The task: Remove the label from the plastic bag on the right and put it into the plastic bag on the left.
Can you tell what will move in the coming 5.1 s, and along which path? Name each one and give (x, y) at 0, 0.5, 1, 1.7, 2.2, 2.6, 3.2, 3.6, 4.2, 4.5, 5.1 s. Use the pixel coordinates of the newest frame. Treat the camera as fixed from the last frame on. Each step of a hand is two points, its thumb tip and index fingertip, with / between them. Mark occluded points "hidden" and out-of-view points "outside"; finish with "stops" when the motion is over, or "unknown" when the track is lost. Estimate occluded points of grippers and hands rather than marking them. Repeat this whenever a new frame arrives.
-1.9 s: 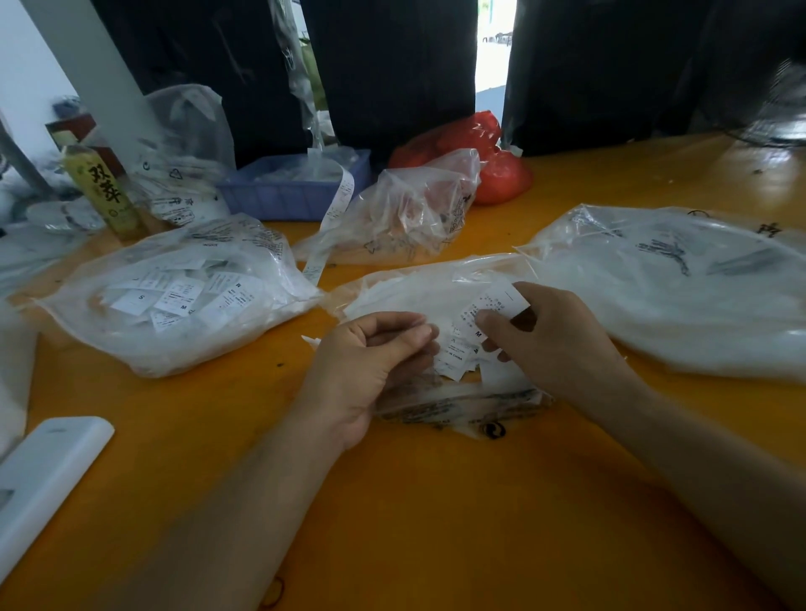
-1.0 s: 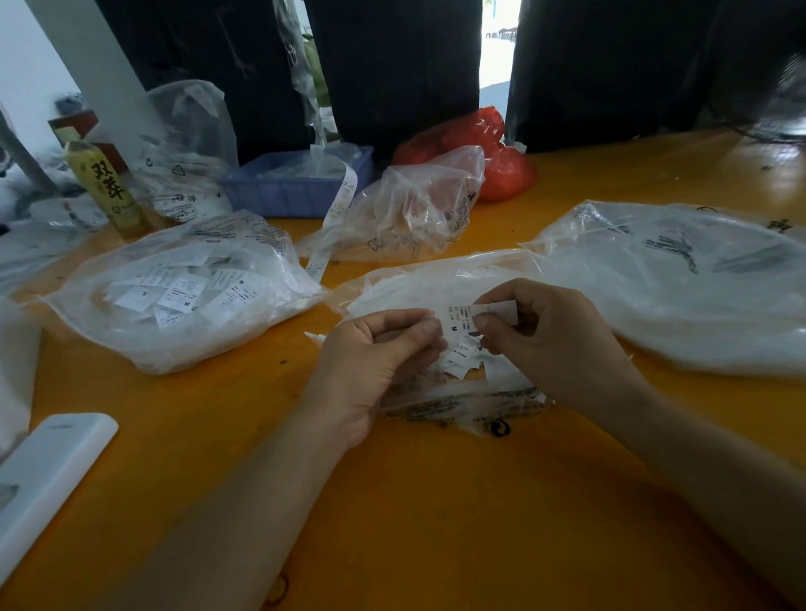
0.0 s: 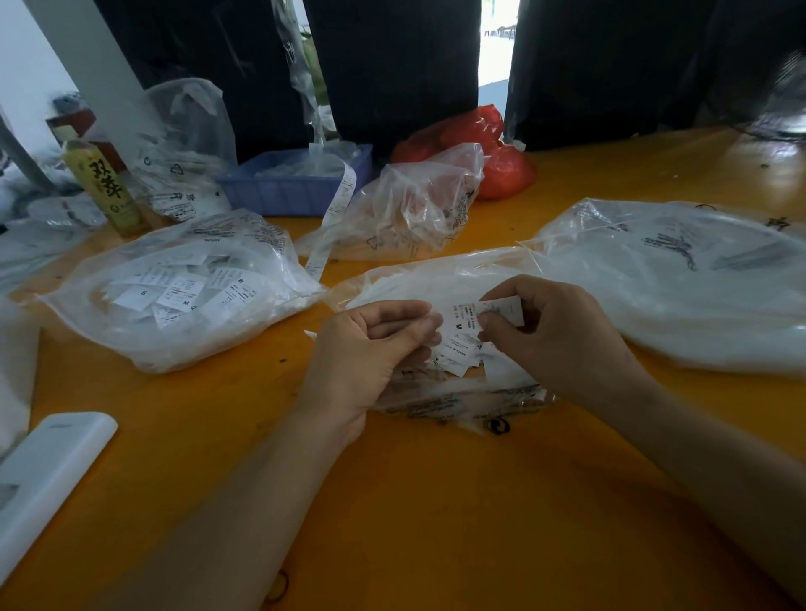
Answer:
white printed label: (485, 315) (477, 326) (478, 326) (472, 322) (475, 306) (480, 303) (477, 316) (480, 308) (504, 289) (487, 324) (506, 265)
left hand: (440, 322)/(431, 307) (444, 332)/(436, 313) (451, 343)/(448, 326) (453, 336)/(445, 313) (456, 336)/(446, 309) (456, 338)/(453, 314) (448, 326)/(448, 308) (452, 331)/(447, 316) (440, 315)/(435, 296) (446, 320)/(443, 309) (448, 319)/(444, 303)
right hand: (482, 313)/(482, 312) (477, 321)/(473, 319) (474, 329)/(466, 321) (470, 317)/(463, 314) (480, 300)/(485, 299) (483, 299)/(485, 293) (471, 321)/(469, 316) (473, 312)/(470, 309) (514, 289)/(507, 275) (449, 327)/(454, 323) (506, 269)/(514, 234)

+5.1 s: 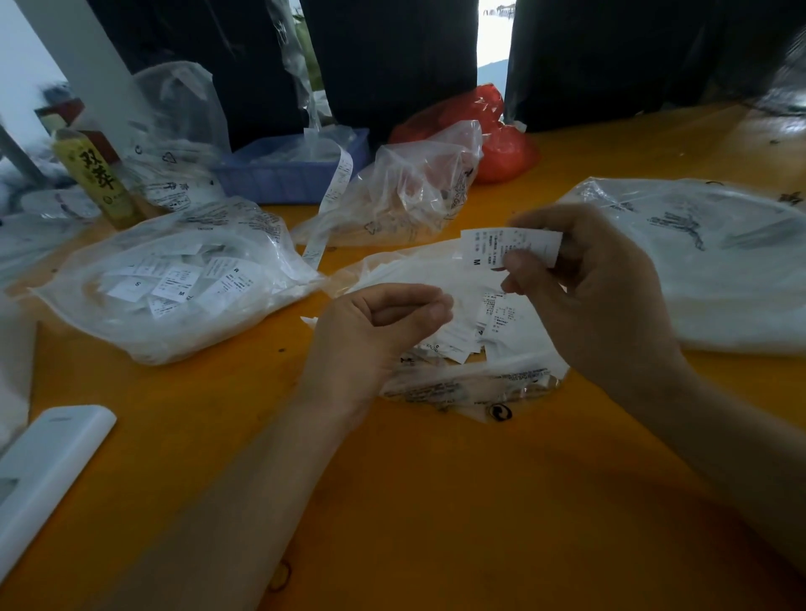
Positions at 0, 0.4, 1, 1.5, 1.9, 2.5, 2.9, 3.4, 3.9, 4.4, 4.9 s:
white printed label: (509, 247) (489, 269) (478, 288) (476, 297) (477, 298) (479, 299) (473, 308) (427, 344) (306, 244) (263, 256) (222, 267)
left hand: (449, 304)/(444, 288) (443, 309)/(436, 292) (445, 308)/(438, 291) (445, 313)/(439, 295) (442, 310)/(436, 292) (443, 309)/(437, 291) (454, 311)/(449, 295) (440, 301)/(434, 291) (282, 250)/(291, 227) (196, 278)/(179, 287) (230, 269)/(193, 272)
right hand: (509, 251)/(517, 215) (497, 266)/(496, 252) (487, 289)/(480, 274) (487, 294)/(477, 284) (490, 292)/(481, 288) (488, 296)/(481, 289) (472, 305)/(463, 279) (451, 324)/(450, 305) (497, 277)/(477, 271) (524, 251)/(509, 251) (681, 262)/(670, 287)

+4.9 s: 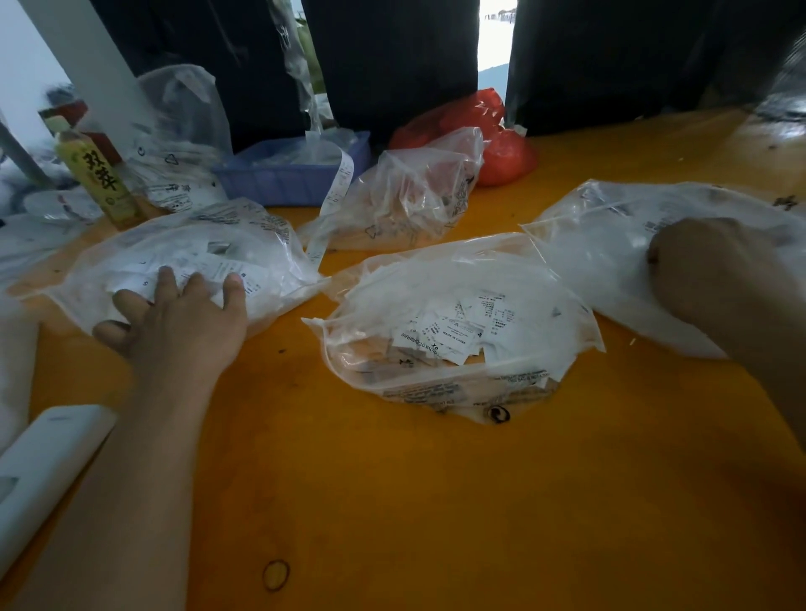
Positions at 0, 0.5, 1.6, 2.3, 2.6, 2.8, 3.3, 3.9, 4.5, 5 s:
white printed label: (222, 269) (182, 280) stops
white printed label: hidden hidden hidden hidden hidden hidden hidden (498, 273) (478, 288) (460, 315)
left hand: (230, 271)/(194, 274) (363, 253)/(373, 252) (451, 310)/(444, 295) (436, 298)/(429, 291) (436, 299)/(436, 290) (433, 307)/(431, 294) (427, 308)/(427, 299) (430, 307)/(433, 295) (425, 305)/(432, 295) (444, 307)/(443, 294)
right hand: (679, 266)/(668, 291) (597, 227)/(598, 228) (468, 311)/(466, 310) (468, 317)/(472, 280) (488, 325)/(472, 314) (488, 308)/(468, 294) (490, 309)/(476, 305) (495, 290)/(497, 297) (486, 289)/(493, 305) (467, 311)/(469, 310)

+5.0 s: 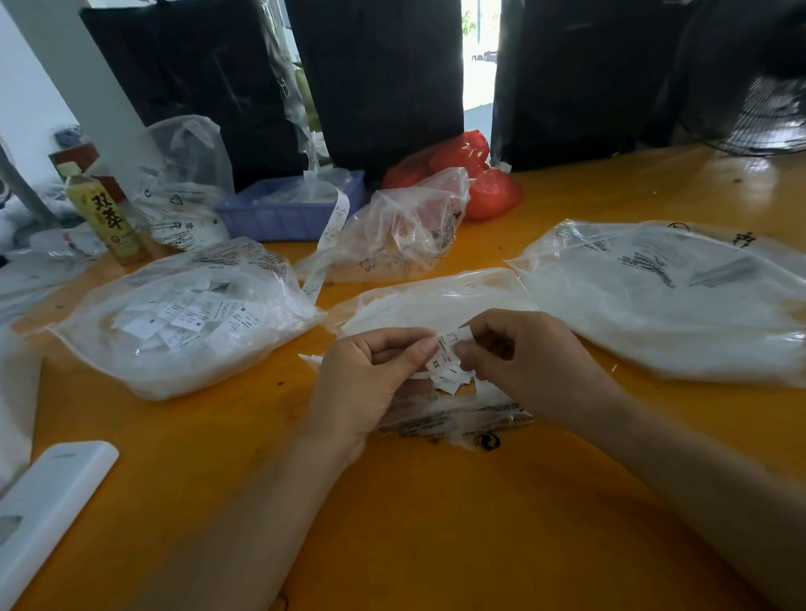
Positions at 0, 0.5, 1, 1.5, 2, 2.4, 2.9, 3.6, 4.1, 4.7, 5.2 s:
white printed label: (447, 348) (423, 358) (289, 289) (230, 311) (174, 332) stops
small clear plastic sleeve: hidden hidden hidden hidden hidden hidden hidden hidden hidden (456, 345) (436, 331)
left hand: (434, 339)/(433, 326) (434, 333)/(431, 322) (266, 292)/(273, 260) (217, 305)/(200, 306) (446, 360)/(448, 359) (450, 353)/(446, 349) (428, 341)/(435, 344) (438, 347)/(442, 349) (438, 346)/(440, 350) (443, 340)/(438, 327) (421, 321)/(419, 325)
right hand: (456, 342)/(458, 341) (438, 349)/(439, 343) (475, 317)/(470, 316) (477, 323)/(469, 324) (533, 264)/(531, 259) (643, 300)/(619, 301) (662, 295)/(645, 310) (650, 304)/(631, 315) (575, 244)/(581, 254) (474, 304)/(471, 330) (493, 284)/(484, 320)

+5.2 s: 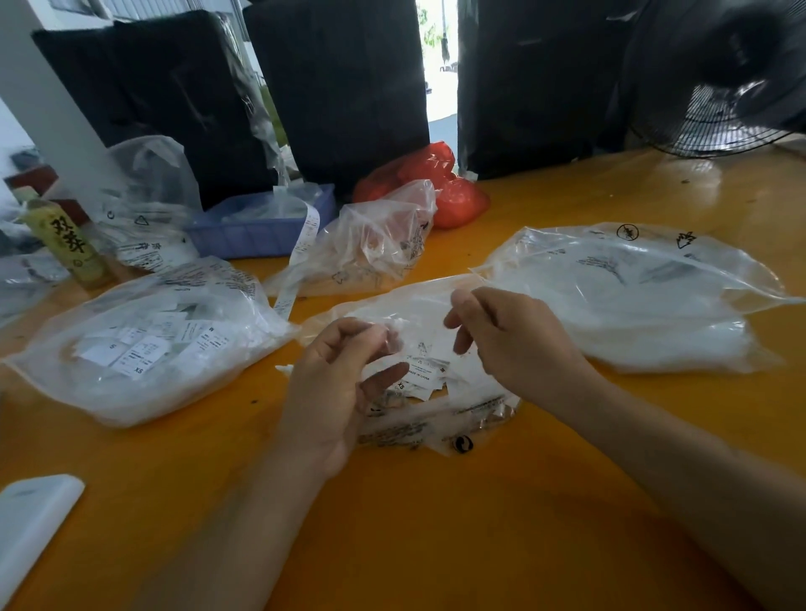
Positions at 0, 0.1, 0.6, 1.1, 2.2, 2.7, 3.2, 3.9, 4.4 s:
white printed label: hidden hidden hidden (439, 318) (423, 333) (431, 327) (425, 340) (423, 330) (418, 362)
small clear plastic sleeve: (401, 340) (390, 344) (401, 367) (401, 358) (398, 361) (407, 360) (403, 364) (406, 362) (411, 369)
left hand: (386, 331)/(383, 335) (380, 338)/(372, 339) (399, 345)/(401, 340) (397, 338)/(403, 335) (396, 336)/(407, 335) (407, 346)/(413, 333) (401, 348)/(407, 338) (414, 354)/(411, 341) (405, 353)/(413, 338)
right hand: (454, 292)/(448, 327) (460, 302)/(461, 323) (430, 353)/(443, 338) (465, 296)/(459, 301) (446, 319)/(442, 311) (452, 313)/(452, 310) (446, 325)/(445, 321) (442, 320)/(450, 317) (428, 342)/(424, 336)

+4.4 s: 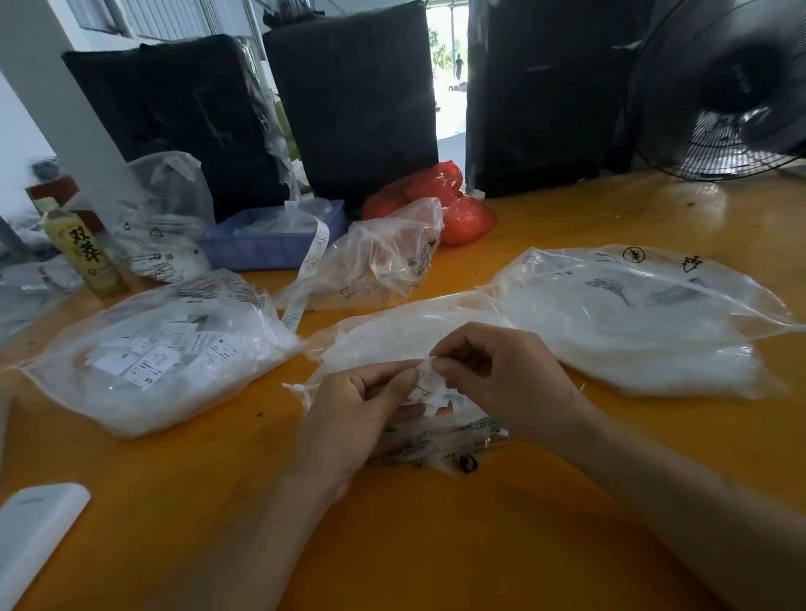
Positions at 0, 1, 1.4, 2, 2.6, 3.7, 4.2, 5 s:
white printed label: (426, 380) (399, 357) (415, 362) (404, 353) hidden hidden hidden hidden
small clear plastic sleeve: (418, 387) (396, 361) (413, 363) (403, 355) hidden hidden hidden hidden
left hand: (413, 371)/(421, 356) (394, 361)/(388, 334) (412, 365)/(405, 331) (382, 349)/(379, 322) (191, 350)/(193, 356) (440, 389)/(448, 397) (433, 381)/(440, 388) (424, 360)/(428, 341)
right hand: (436, 360)/(432, 355) (439, 351)/(449, 349) (432, 359)/(435, 336) (432, 350)/(437, 318) (461, 317)/(455, 310) (631, 325)/(610, 338) (604, 294)/(597, 305) (439, 355)/(449, 366)

